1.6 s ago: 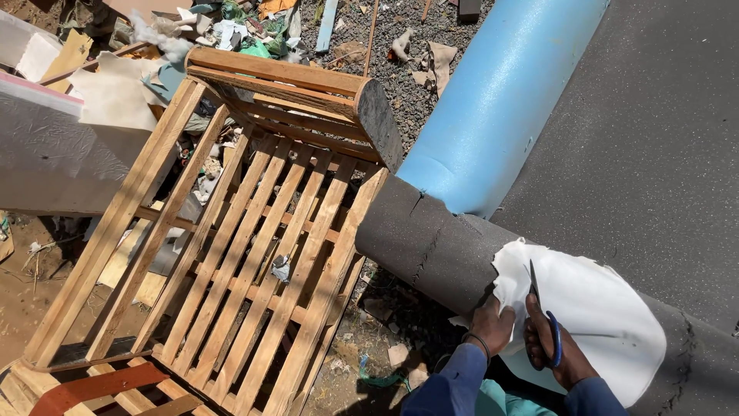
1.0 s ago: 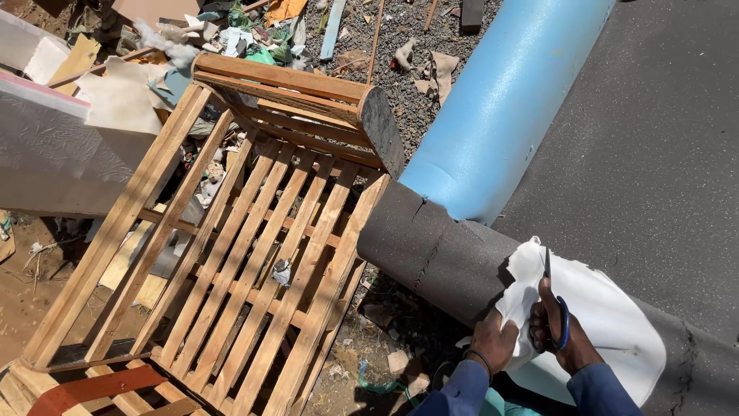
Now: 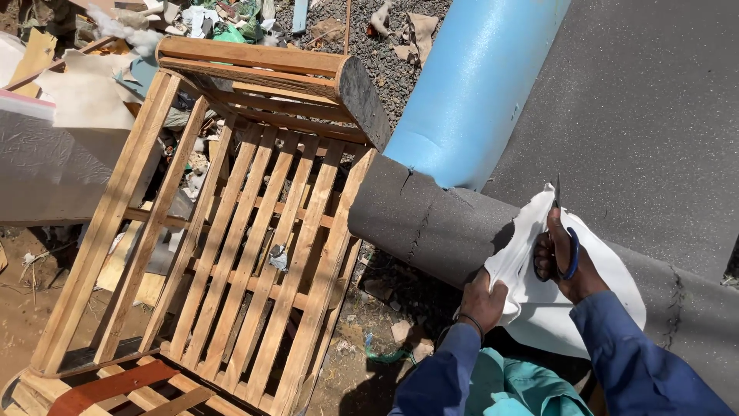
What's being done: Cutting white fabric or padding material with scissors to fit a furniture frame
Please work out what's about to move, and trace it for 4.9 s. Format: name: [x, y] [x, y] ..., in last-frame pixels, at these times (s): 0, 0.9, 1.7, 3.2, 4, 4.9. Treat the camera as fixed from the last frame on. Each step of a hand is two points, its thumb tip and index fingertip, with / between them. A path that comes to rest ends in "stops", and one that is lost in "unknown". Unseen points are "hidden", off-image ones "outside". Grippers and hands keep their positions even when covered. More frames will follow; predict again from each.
blue-handled scissors: [560, 220] [557, 237] [597, 199] [681, 260] [635, 290] [626, 308]
wide white fabric piece: [566, 283] [558, 277] [563, 273] [560, 244] [555, 244] [545, 255]
narrow white fabric strip: hidden [493, 248] [475, 234] stops
left hand: [503, 279]/[495, 263] [492, 218]/[492, 214] [565, 284]/[540, 275] [516, 252]/[517, 243] [533, 265]/[577, 291] [477, 269]/[481, 277]
right hand: [552, 207]/[552, 248] [557, 254]/[559, 261] [573, 212]/[580, 208] [623, 250]/[651, 261] [591, 283]/[609, 294] [592, 308]/[600, 316]

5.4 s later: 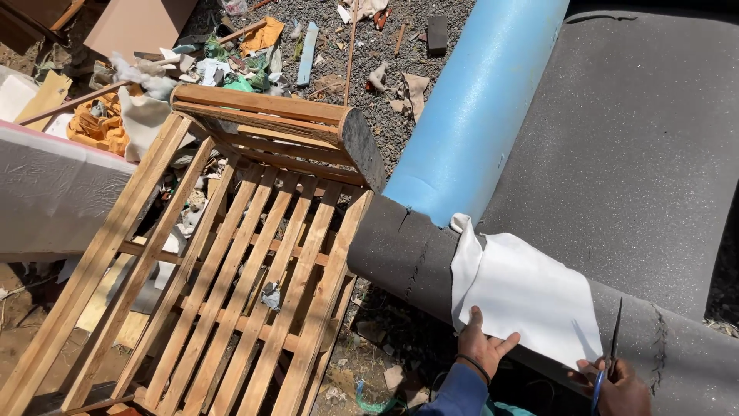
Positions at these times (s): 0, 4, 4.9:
blue-handled scissors: [611, 356] [530, 351] [524, 350]
left hand: [473, 306]/[475, 315] [501, 340]/[497, 323] [488, 371]/[470, 367]
right hand: [597, 362]/[594, 369] [519, 341]/[518, 394] [514, 334]/[520, 374]

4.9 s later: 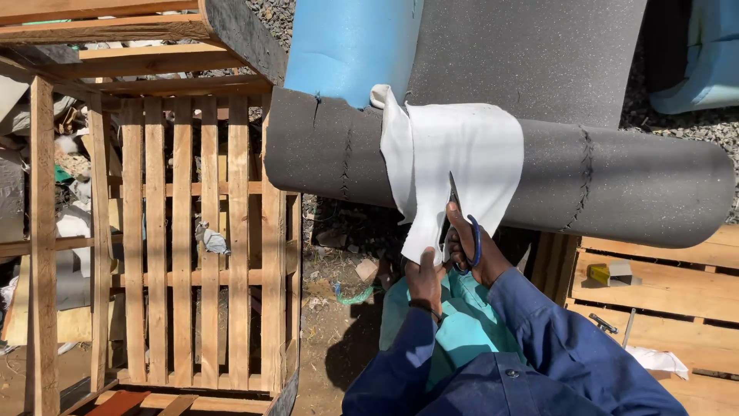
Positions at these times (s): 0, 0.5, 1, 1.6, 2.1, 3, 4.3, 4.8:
blue-handled scissors: [461, 213] [461, 202] [462, 194] [471, 218] [472, 229] [474, 234] [458, 210] [458, 202]
wide white fabric piece: [462, 168] [459, 168] [461, 167] [462, 151] [451, 152] [463, 158] [455, 164] [454, 161]
left hand: [435, 243]/[421, 244] [433, 249]/[426, 254] [430, 264]/[433, 268] [433, 180]/[409, 183] [451, 194]/[423, 197] [461, 204]/[446, 204] [437, 265]/[435, 255] [430, 279]/[427, 271]
right hand: [449, 201]/[461, 236] [449, 193]/[464, 229] [449, 184]/[463, 219] [458, 210]/[470, 250] [465, 219]/[469, 255] [459, 225]/[471, 266] [445, 204]/[464, 237] [444, 195]/[462, 229]

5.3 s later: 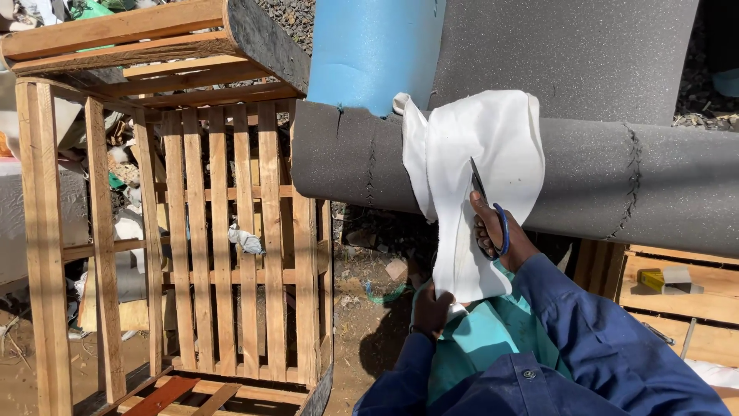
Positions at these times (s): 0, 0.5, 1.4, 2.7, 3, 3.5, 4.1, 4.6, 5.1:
blue-handled scissors: [484, 199] [480, 185] [509, 165] [527, 198] [527, 206] [520, 217] [531, 220] [554, 220] [596, 204]
wide white fabric piece: [479, 168] [477, 162] [472, 145] [486, 162] [487, 169] [491, 187] [497, 187] [505, 189] [537, 186]
left hand: [453, 295]/[449, 293] [446, 288]/[438, 292] [469, 210]/[438, 196] [490, 143]/[488, 139] [498, 148]/[489, 138] [498, 187]/[490, 176] [497, 208]/[483, 185] [515, 228]/[483, 218] [519, 241]/[488, 224]
right hand: [469, 192]/[487, 226] [468, 171]/[480, 208] [492, 157]/[501, 201] [517, 191]/[524, 234] [517, 199]/[525, 243] [506, 208]/[516, 255] [515, 211]/[523, 259] [545, 208]/[543, 256] [584, 196]/[577, 246]

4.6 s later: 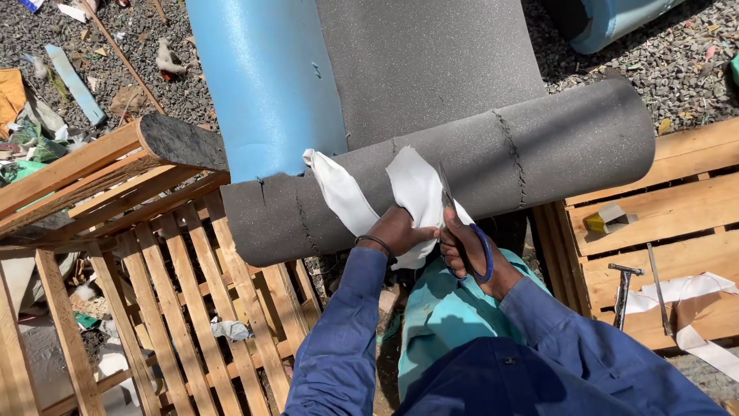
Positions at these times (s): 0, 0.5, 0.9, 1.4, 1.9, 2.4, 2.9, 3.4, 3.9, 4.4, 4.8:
blue-handled scissors: [454, 213] [479, 188] [484, 173] [542, 136] [470, 170] [514, 48] [507, 211] [531, 256] [502, 271] [521, 302] [508, 263]
wide white fabric piece: [420, 199] [442, 188] [449, 187] [421, 236] [412, 179] [454, 149] [450, 167] [444, 170] [436, 182] [456, 202] [468, 208]
narrow white fabric strip: [342, 194] [342, 194] [342, 194] [342, 194] [342, 194] [349, 165] [354, 172] stops
narrow white fabric strip: hidden hidden hidden hidden [359, 186] [353, 209] [339, 199] stops
left hand: [439, 229]/[415, 229] [445, 239]/[419, 233] [446, 238]/[425, 227] [432, 247]/[408, 240] [377, 160]/[371, 149] [343, 178]/[313, 174] [433, 245]/[414, 260] [421, 232]/[407, 241] [432, 253]/[424, 247] [473, 290]/[461, 281] [478, 284]/[461, 270]
right hand: [442, 206]/[460, 246] [467, 185]/[482, 227] [472, 163]/[485, 206] [526, 131]/[522, 165] [435, 190]/[462, 186] [498, 62]/[513, 57] [482, 210]/[497, 222] [506, 247]/[512, 272] [488, 267]/[502, 263] [504, 300]/[521, 297] [489, 274]/[513, 286]

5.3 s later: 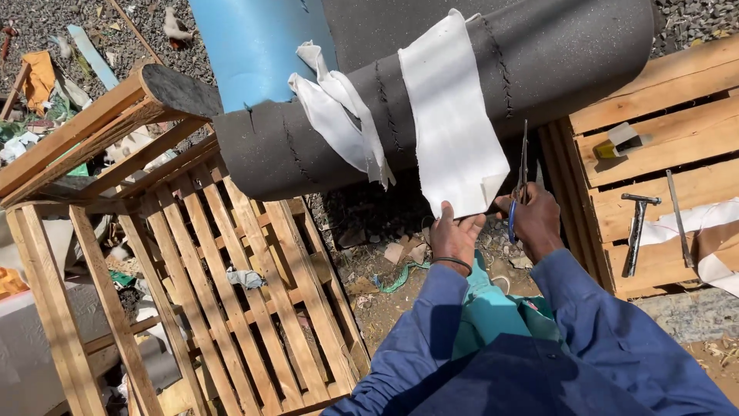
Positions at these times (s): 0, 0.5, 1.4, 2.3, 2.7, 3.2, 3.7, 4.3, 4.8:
blue-handled scissors: [521, 185] [504, 262] [494, 249] [482, 221] [474, 205] [468, 185] [464, 161] [458, 147] [446, 122]
wide white fabric piece: [450, 116] [453, 119] [452, 123] [449, 119] [449, 112] [449, 105] [453, 106] [452, 103] [448, 98]
left hand: [445, 203]/[453, 212] [450, 208]/[455, 219] [448, 218]/[461, 219] [446, 209]/[438, 205] [443, 214]/[433, 208] [445, 220]/[436, 213] [446, 230]/[442, 224] [436, 231]/[441, 229] [422, 228]/[430, 230]
right hand: [494, 199]/[511, 207] [497, 256]/[509, 295] [477, 245]/[499, 279] [468, 216]/[484, 258] [462, 198]/[478, 236] [458, 179]/[477, 219] [454, 155]/[465, 195] [451, 141]/[465, 174] [436, 114]/[448, 149]

